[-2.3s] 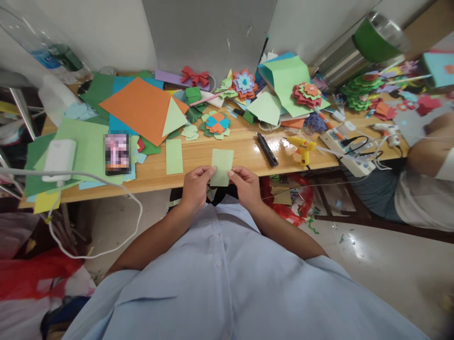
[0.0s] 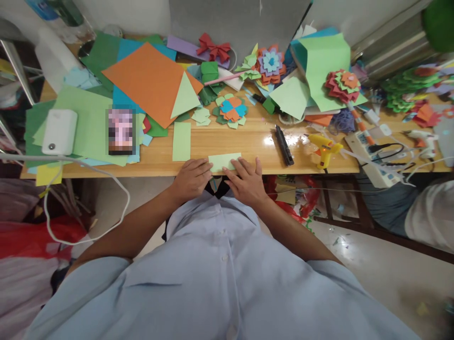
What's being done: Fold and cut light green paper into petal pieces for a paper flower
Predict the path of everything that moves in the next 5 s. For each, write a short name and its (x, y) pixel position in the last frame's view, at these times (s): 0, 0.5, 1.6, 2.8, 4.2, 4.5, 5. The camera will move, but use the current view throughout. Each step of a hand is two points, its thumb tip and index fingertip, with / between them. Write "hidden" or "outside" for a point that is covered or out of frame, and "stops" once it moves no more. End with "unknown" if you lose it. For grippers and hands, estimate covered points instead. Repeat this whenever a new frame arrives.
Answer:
left hand: (210, 178)/(213, 179) (210, 177)/(213, 179) (214, 174)/(216, 175) (125, 124)/(119, 131) (221, 166)/(219, 152) (225, 171)/(226, 158) (217, 155)/(221, 147)
right hand: (227, 182)/(221, 170) (239, 179)/(238, 169) (237, 175)/(230, 174) (237, 163)/(237, 166) (237, 156)/(241, 167) (237, 153)/(243, 167) (233, 175)/(236, 158)

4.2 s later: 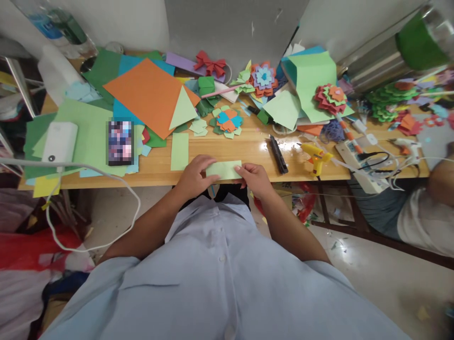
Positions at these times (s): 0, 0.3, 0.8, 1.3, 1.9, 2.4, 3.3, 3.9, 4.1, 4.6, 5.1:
left hand: (219, 176)/(217, 161) (223, 181)/(224, 167) (215, 165)/(219, 157) (213, 167)/(219, 164) (215, 180)/(214, 181) (212, 173)/(215, 168) (209, 172)/(214, 163) (209, 173)/(214, 160) (209, 173)/(214, 159) (211, 176)/(217, 178) (213, 179)/(216, 179)
right hand: (234, 166)/(238, 176) (234, 163)/(240, 177) (230, 184)/(233, 168) (232, 183)/(227, 182) (235, 179)/(230, 177) (234, 173)/(231, 165) (236, 170)/(236, 155) stops

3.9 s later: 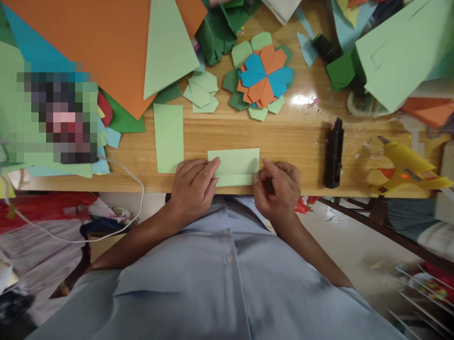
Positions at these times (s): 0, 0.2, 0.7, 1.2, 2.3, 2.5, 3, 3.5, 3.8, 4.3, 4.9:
left hand: (214, 179)/(223, 161) (214, 178)/(223, 160) (217, 184)/(225, 186) (220, 185)/(224, 188) (220, 185)/(222, 187) (220, 184)/(223, 187) (220, 185)/(222, 187) stops
right hand: (257, 179)/(262, 159) (257, 179)/(264, 159) (257, 179)/(264, 159) (258, 180)/(265, 158) (260, 180)/(267, 159) (260, 180)/(267, 160) (259, 180)/(266, 160) (260, 181)/(261, 168) (240, 194)/(236, 187) (236, 193)/(231, 183) (235, 192)/(229, 181)

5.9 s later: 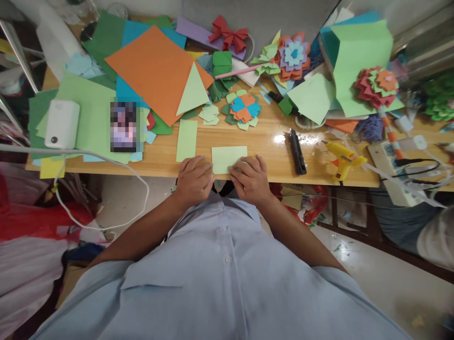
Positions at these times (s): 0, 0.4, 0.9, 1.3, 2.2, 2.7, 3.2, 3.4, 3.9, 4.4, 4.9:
small light green paper rectangle: (229, 160) (230, 158) (229, 158) (230, 160) (226, 166) (227, 173) (232, 184) (233, 185) (233, 182) (239, 175) (229, 173)
left hand: (212, 179)/(214, 179) (225, 183)/(229, 175) (224, 179)/(229, 176) (223, 179)/(227, 178) (223, 179)/(226, 182) (225, 180)/(225, 184) (229, 180)/(227, 186) (230, 183)/(230, 186) (222, 179)/(222, 184) (229, 171)/(228, 166) (232, 158)/(230, 160)
right hand: (233, 178)/(227, 170) (233, 178)/(227, 170) (231, 184)/(226, 173) (249, 181)/(246, 173) (233, 184)/(225, 180) (244, 183)/(238, 183) (246, 188)/(243, 176) (247, 187)/(242, 175) (253, 184)/(251, 170) (255, 174)/(260, 165) (243, 180)/(248, 171)

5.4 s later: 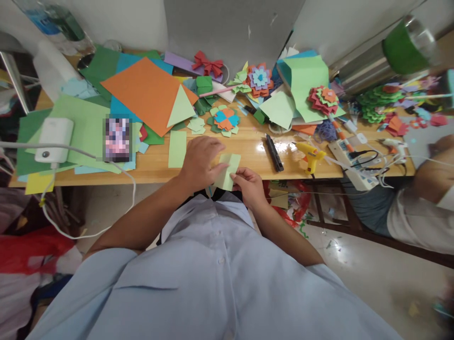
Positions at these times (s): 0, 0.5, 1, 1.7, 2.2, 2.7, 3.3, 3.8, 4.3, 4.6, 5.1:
small light green paper rectangle: (226, 172) (230, 167) (227, 174) (220, 165) (220, 167) (221, 167) (221, 166) (221, 166) (222, 165) stops
left hand: (228, 167)/(227, 154) (219, 181)/(225, 180) (222, 192)/(227, 193) (214, 180)/(218, 179) (213, 181)/(214, 182) (214, 181)/(214, 182) (214, 180)/(214, 182) (214, 180)/(214, 182) (217, 175)/(216, 178) (217, 168)/(214, 171) (218, 166)/(213, 170)
right hand: (231, 174)/(234, 175) (231, 172)/(235, 170) (231, 172)/(241, 158) (228, 185)/(224, 173) (232, 186)/(227, 176) (231, 175)/(233, 179) stops

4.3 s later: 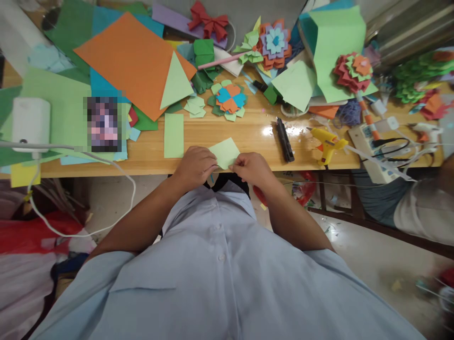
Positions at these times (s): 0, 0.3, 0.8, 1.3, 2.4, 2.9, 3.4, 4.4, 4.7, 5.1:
left hand: (218, 166)/(217, 169) (219, 158)/(215, 161) (219, 155)/(213, 160) (217, 155)/(215, 159) (222, 164)/(220, 159) (219, 168)/(225, 167) (218, 174)/(224, 171) stops

